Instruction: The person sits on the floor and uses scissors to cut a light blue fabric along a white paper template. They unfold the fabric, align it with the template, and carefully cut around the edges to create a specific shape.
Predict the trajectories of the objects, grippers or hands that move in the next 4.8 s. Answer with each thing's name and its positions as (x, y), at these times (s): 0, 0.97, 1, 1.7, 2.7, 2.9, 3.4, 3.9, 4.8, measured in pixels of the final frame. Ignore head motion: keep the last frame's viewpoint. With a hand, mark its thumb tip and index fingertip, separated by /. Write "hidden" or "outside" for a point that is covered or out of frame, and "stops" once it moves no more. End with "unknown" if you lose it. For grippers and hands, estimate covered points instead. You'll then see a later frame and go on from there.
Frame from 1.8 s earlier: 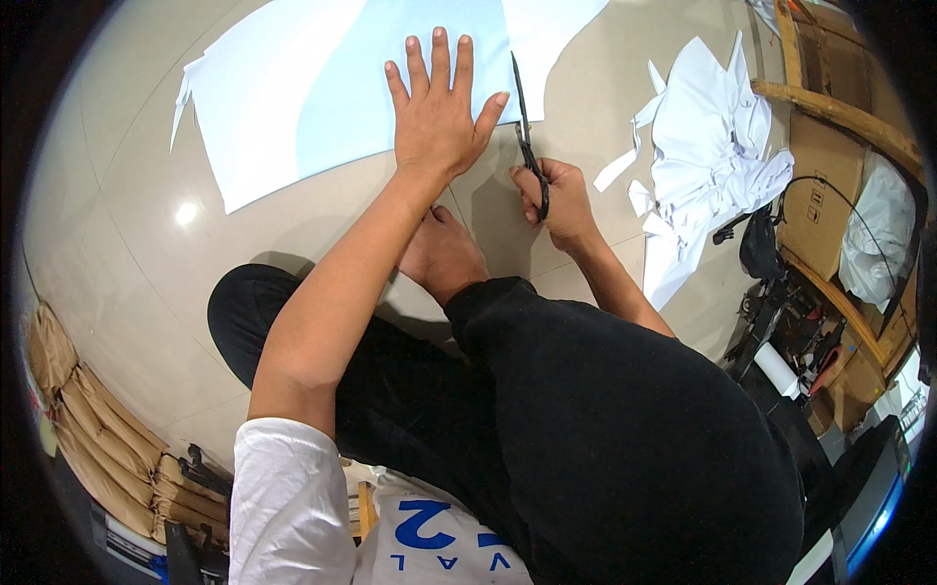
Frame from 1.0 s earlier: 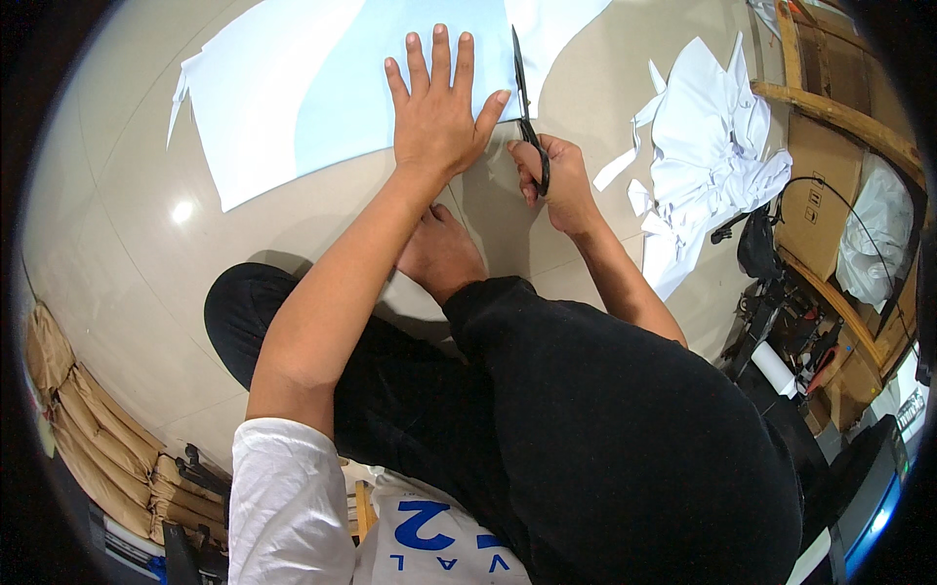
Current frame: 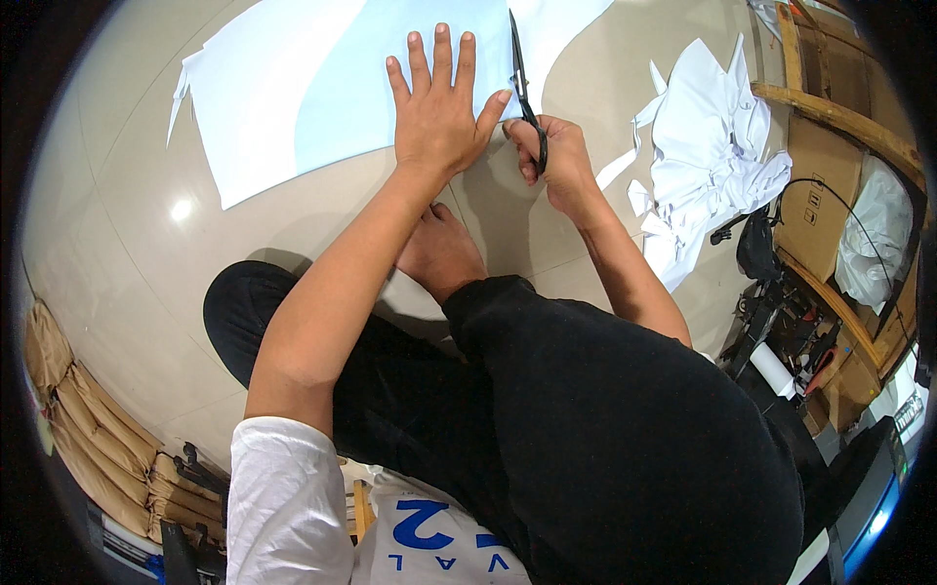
black scissors: (524, 99) (523, 83) (523, 83) (525, 67) (631, 125) (610, 147) (567, 200) (558, 191) (548, 173)
light blue and white fabric piece: (359, 83) (359, 83) (359, 83) (359, 83) (350, 91) (359, 94) (397, 64) (412, 68) (419, 79)
right hand: (507, 123)/(520, 142) (508, 102)/(520, 123) (509, 101)/(521, 122) (508, 83)/(521, 103) (615, 139)/(623, 161) (595, 163)/(603, 185) (563, 225)/(583, 238) (554, 215)/(575, 228) (544, 199)/(565, 213)

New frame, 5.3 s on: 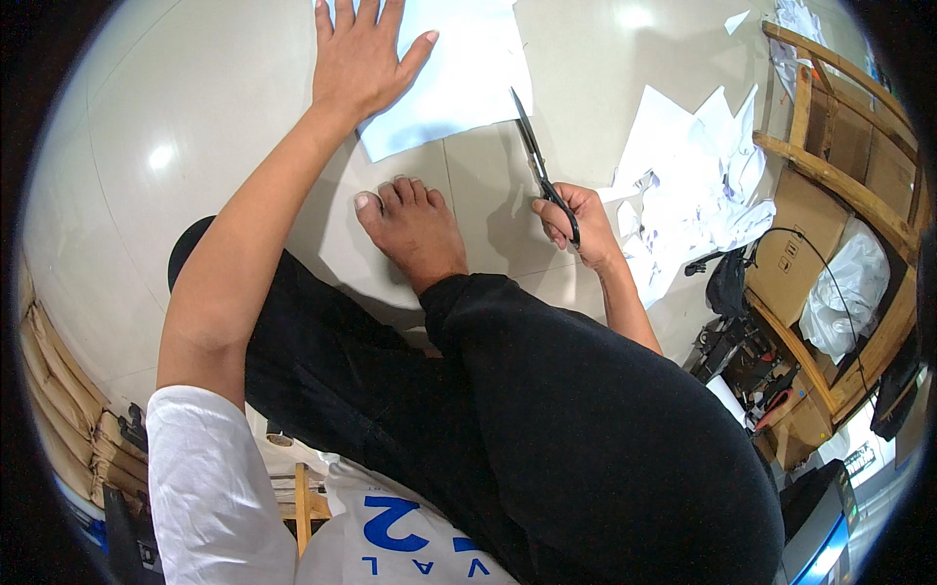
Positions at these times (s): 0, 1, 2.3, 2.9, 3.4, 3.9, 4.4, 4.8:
black scissors: (543, 177) (539, 174) (514, 172) (515, 158) (515, 153) (514, 150) (514, 138) (515, 129)
right hand: (534, 203)/(553, 219) (531, 203)/(546, 220) (499, 199)/(506, 217) (497, 186)/(506, 206) (499, 182)/(506, 200) (498, 178)/(506, 198) (498, 166)/(504, 184) (500, 159)/(505, 179)

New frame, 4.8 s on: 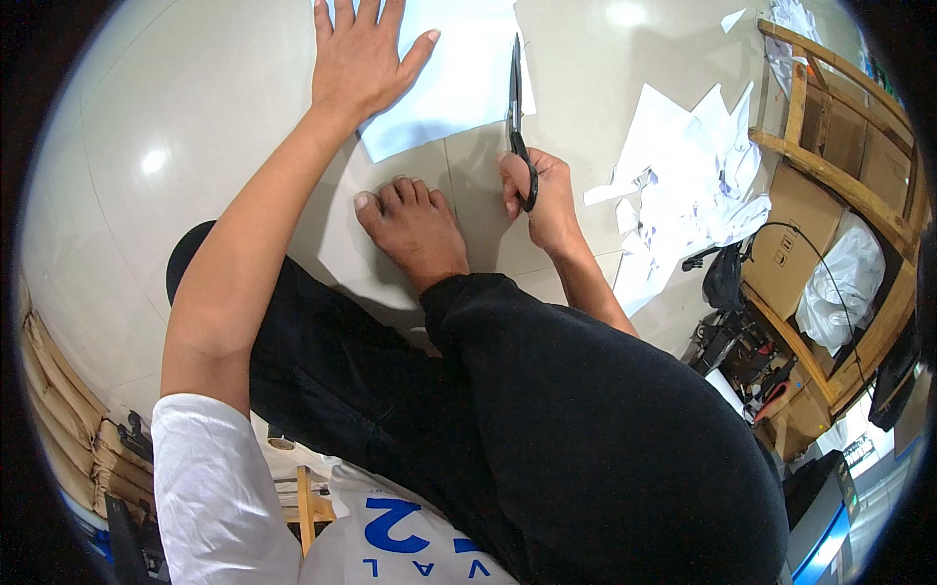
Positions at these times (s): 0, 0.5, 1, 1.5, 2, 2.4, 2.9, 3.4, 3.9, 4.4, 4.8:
black scissors: (515, 129) (514, 120) (515, 104) (515, 96) (515, 92) (536, 122) (550, 169) (565, 127) (562, 117) stops
light blue and white fabric piece: (436, 61) (436, 61) (436, 61) (436, 61) (436, 61) (435, 59) (434, 57) (430, 44) stops
right hand: (501, 158)/(506, 178) (498, 149)/(509, 166) (498, 131)/(506, 149) (498, 128)/(508, 143) (496, 122)/(507, 137) (522, 147)/(532, 165) (541, 196)/(559, 212) (564, 157)/(586, 170) (561, 145)/(585, 158) stops

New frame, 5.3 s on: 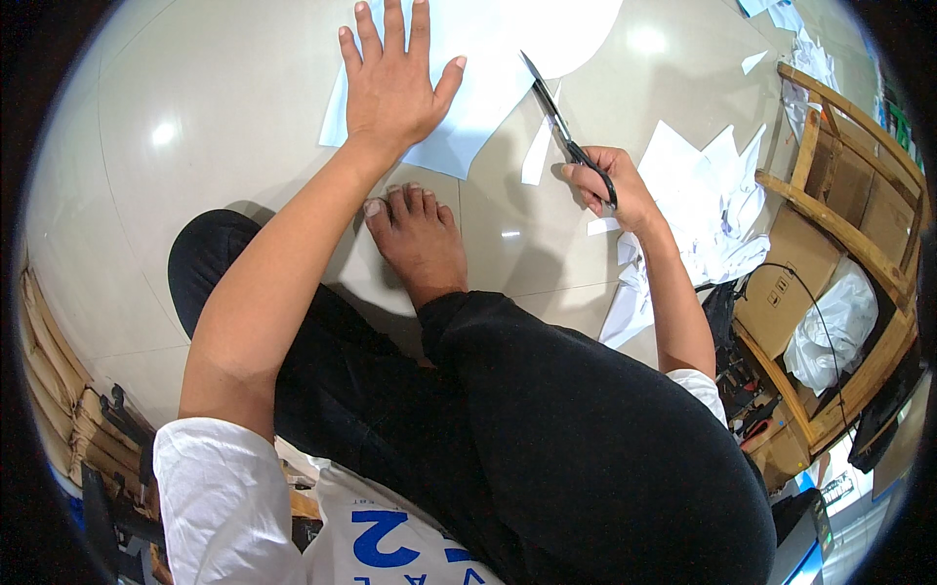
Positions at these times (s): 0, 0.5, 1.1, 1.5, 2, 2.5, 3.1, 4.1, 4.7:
black scissors: (568, 139) (567, 134) (561, 137) (554, 123) (549, 120) (544, 103) (539, 91) (537, 71) (539, 63)
right hand: (563, 168)/(583, 185) (563, 162)/(580, 177) (552, 164)/(572, 180) (547, 153)/(565, 170) (540, 148)/(557, 167) (533, 132)/(549, 147) (530, 121)/(544, 139) (525, 96)/(544, 115) (527, 87)/(546, 104)

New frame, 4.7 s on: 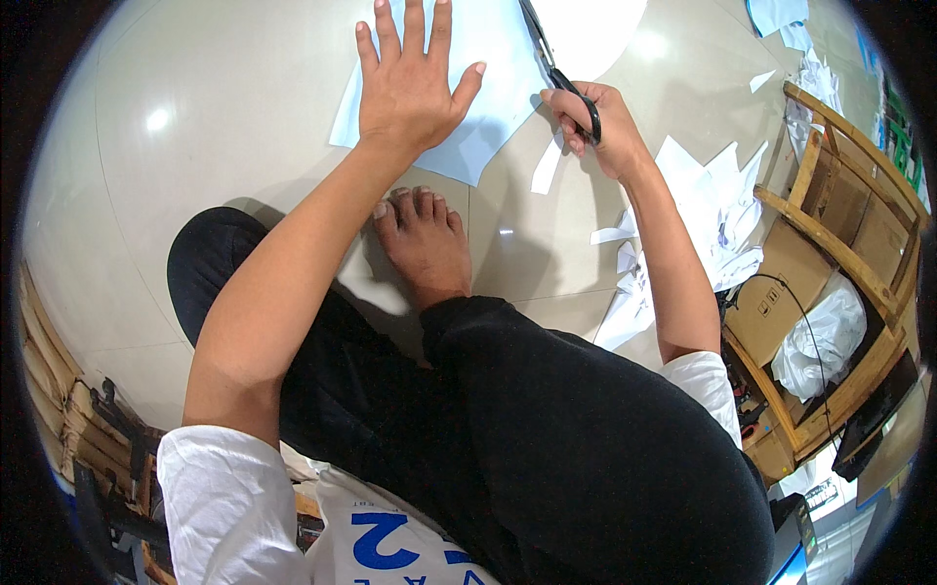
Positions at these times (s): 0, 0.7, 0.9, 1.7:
black scissors: (555, 72) (555, 59) (555, 50) (556, 33)
right hand: (541, 96)/(559, 114) (543, 84)/(558, 100) (542, 74)/(558, 91) (544, 54)/(564, 71)

